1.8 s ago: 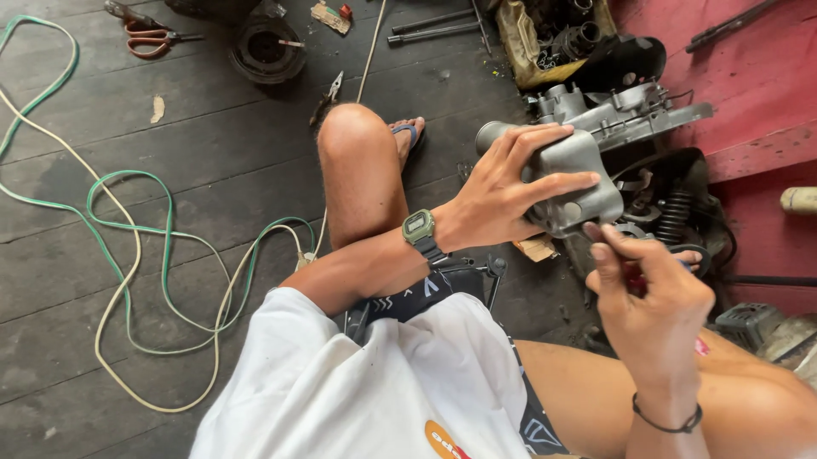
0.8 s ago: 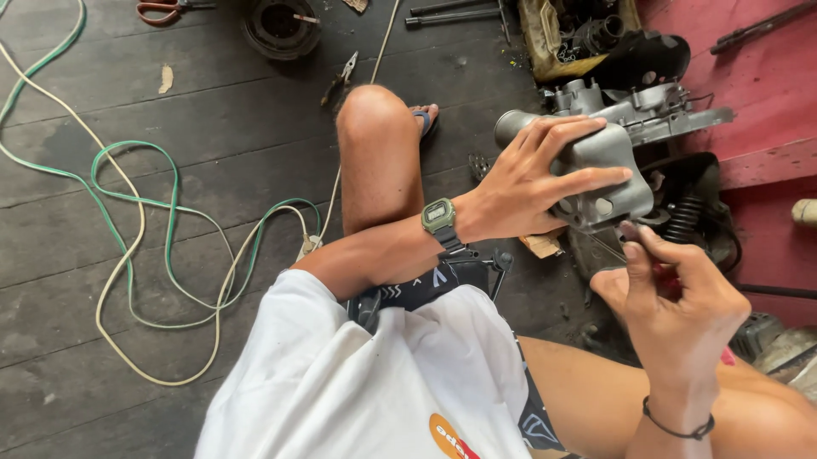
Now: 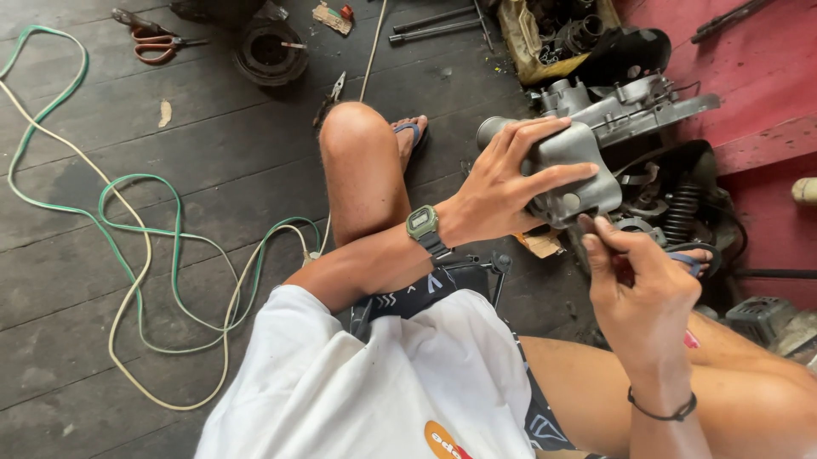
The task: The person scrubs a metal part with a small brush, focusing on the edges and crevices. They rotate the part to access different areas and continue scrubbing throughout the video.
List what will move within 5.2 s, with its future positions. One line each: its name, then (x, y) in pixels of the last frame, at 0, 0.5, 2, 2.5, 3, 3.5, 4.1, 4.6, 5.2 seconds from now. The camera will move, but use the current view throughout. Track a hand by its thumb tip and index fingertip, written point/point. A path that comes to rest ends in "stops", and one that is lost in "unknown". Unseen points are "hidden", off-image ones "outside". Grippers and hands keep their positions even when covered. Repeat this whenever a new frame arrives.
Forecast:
silver metal engine part: (567, 170) (568, 176) (569, 173) (568, 172) (566, 171) (567, 170) (573, 165) (577, 166) (543, 157)
small brush with pink handle: (622, 268) (629, 272) (631, 279) (620, 280) (618, 278) (623, 281) (638, 273) (649, 276) (610, 273)
left hand: (551, 207)/(588, 167) (543, 209)/(591, 172) (543, 210)/(591, 176) (545, 206)/(592, 175) (543, 205)/(589, 175) (555, 203)/(594, 174) (551, 195)/(596, 164) (553, 196)/(599, 165) (543, 195)/(566, 162)
right hand: (594, 239)/(605, 227) (603, 246)/(610, 233) (600, 251)/(611, 241) (591, 249)/(599, 242) (591, 251)/(599, 244) (592, 252)/(600, 243) (604, 240)/(618, 245) (607, 241)/(622, 240) (575, 244)/(585, 240)

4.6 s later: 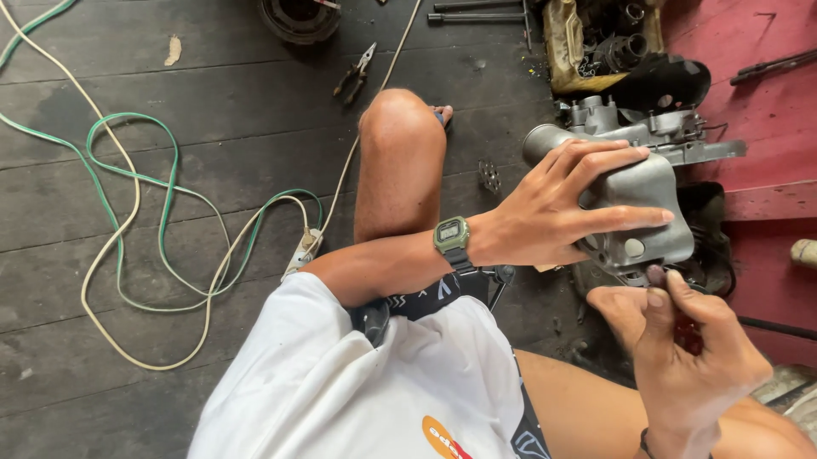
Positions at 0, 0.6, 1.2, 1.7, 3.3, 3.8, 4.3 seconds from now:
silver metal engine part: (632, 205) (604, 190) (542, 200) (549, 200) (552, 222) (554, 218) (584, 233)
small brush with pink handle: (687, 331) (653, 323) (606, 318) (615, 313) outside outside outside
left hand: (595, 229)/(660, 211) (591, 228)/(635, 202) (551, 239)/(561, 204) (553, 243)/(568, 206) (571, 253)/(575, 205) (571, 256)/(573, 204) (574, 262)/(602, 218)
right hand: (649, 288)/(664, 290) (619, 285)/(633, 285) (576, 280)/(585, 276) (581, 278)/(592, 273) outside unknown

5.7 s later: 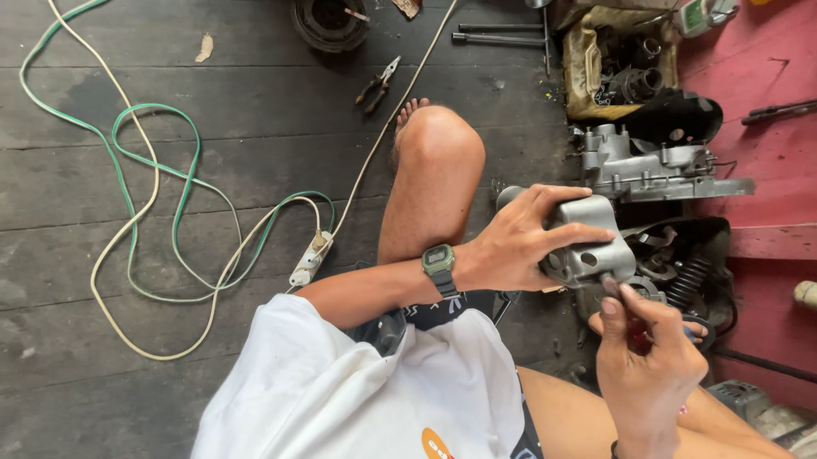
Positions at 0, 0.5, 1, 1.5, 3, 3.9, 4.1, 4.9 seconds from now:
silver metal engine part: (582, 235) (584, 236) (582, 238) (581, 238) (570, 242) (652, 264) (663, 264) (621, 248)
small brush with pink handle: (637, 333) (641, 337) (621, 340) (625, 337) (602, 342) (700, 394) (687, 395) (656, 357)
left hand: (557, 274)/(604, 235) (554, 274)/(606, 237) (554, 274)/(606, 242) (562, 268)/(604, 241) (561, 275)/(592, 242) (605, 294)/(681, 271) (618, 296)/(694, 272) (594, 281)/(649, 255)
right hand: (607, 303)/(627, 298) (608, 305)/(622, 300) (599, 307)/(614, 304) (602, 305)/(614, 300) (580, 313)/(595, 305) (664, 348)/(687, 346) (666, 350)/(690, 358) (637, 325)/(655, 318)

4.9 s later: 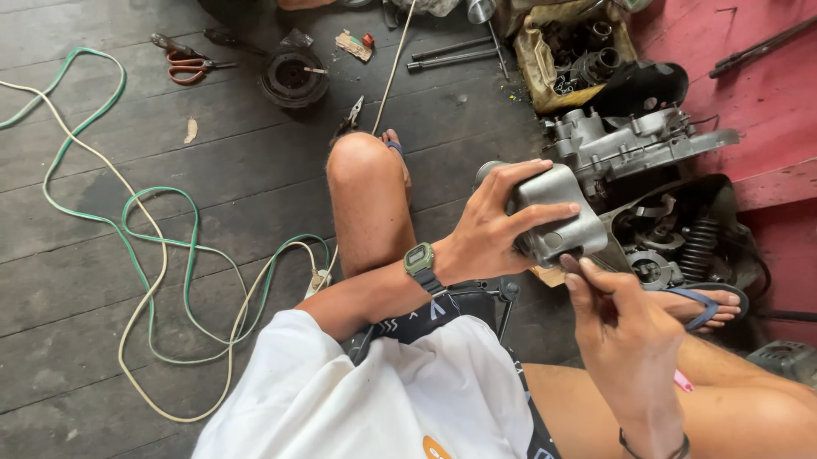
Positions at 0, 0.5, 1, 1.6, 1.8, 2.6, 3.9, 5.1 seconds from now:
silver metal engine part: (554, 209) (553, 208) (550, 210) (550, 210) (552, 209) (552, 210) (551, 208) (587, 220)
small brush with pink handle: (605, 306) (594, 303) (606, 304) (599, 306) (615, 302) (601, 304) (608, 296) (643, 317)
left hand: (546, 248)/(571, 209) (544, 250)/(570, 207) (540, 251)/(569, 211) (540, 250)/(568, 209) (541, 248)/(569, 209) (541, 253)/(569, 210) (540, 248)/(568, 207) (580, 257)/(609, 220)
right hand: (581, 279)/(596, 268) (573, 276)/(588, 268) (577, 279)/(593, 269) (571, 280)/(585, 271) (581, 274)/(596, 267) (575, 278)/(591, 269) (578, 272)/(592, 266) (613, 293)/(628, 282)

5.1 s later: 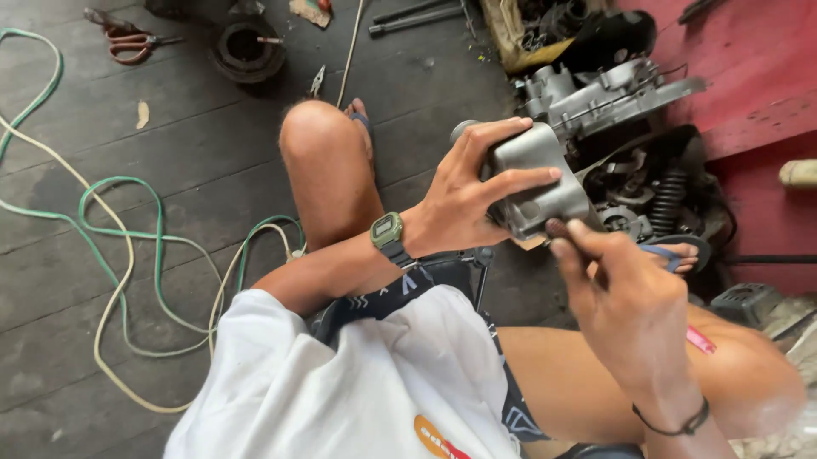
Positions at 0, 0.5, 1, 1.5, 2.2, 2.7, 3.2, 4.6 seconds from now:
silver metal engine part: (534, 177) (660, 100) (586, 127) (576, 119) (581, 126) (577, 125) (575, 124) (576, 115)
small brush with pink handle: (595, 268) (771, 191) (712, 170) (690, 144) (693, 161) (696, 155) (697, 157) (693, 142)
left hand: (534, 217)/(552, 175) (632, 137)/(711, 99) (567, 171)/(627, 120) (548, 159)/(606, 108) (565, 174)/(610, 112) (569, 175)/(605, 112) (580, 171)/(604, 110) (558, 170)/(602, 104)
right hand: (565, 248)/(577, 235) (740, 205)/(757, 170) (640, 189)/(639, 172) (632, 166)/(631, 156) (623, 178)/(622, 159) (632, 166)/(633, 147) (616, 173)/(618, 154) (626, 160)/(622, 142)

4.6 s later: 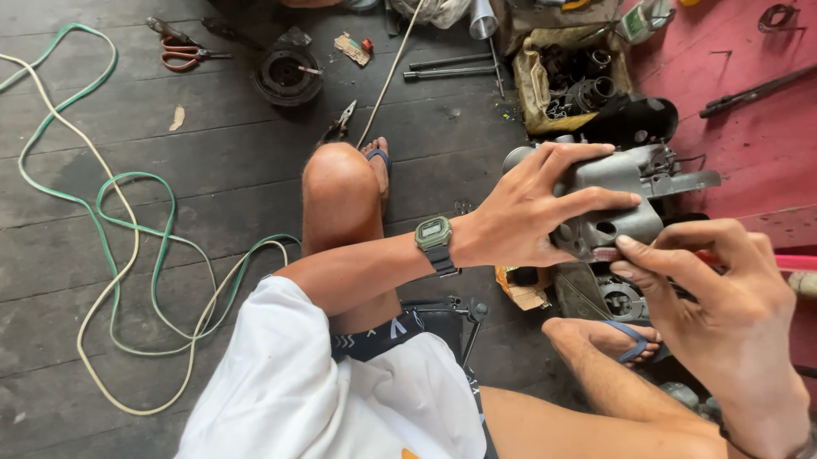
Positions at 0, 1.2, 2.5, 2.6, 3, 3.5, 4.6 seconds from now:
silver metal engine part: (600, 203) (600, 206) (600, 213) (603, 214) (597, 218) (593, 220) (605, 231)
small brush with pink handle: (709, 259) (738, 251) (718, 260) (747, 261) (747, 264) (696, 268) (716, 282)
left hand: (573, 249)/(627, 200) (594, 246)/(627, 202) (586, 253)/(629, 210) (583, 253)/(630, 210) (585, 257)/(630, 214) (568, 261)/(622, 214) (581, 269)/(635, 227)
right hand: (640, 258)/(640, 242) (653, 259)/(648, 242) (655, 268)/(646, 250) (661, 265)/(655, 250) (650, 281)/(640, 256) (641, 289)/(630, 262) (659, 304)/(642, 274)

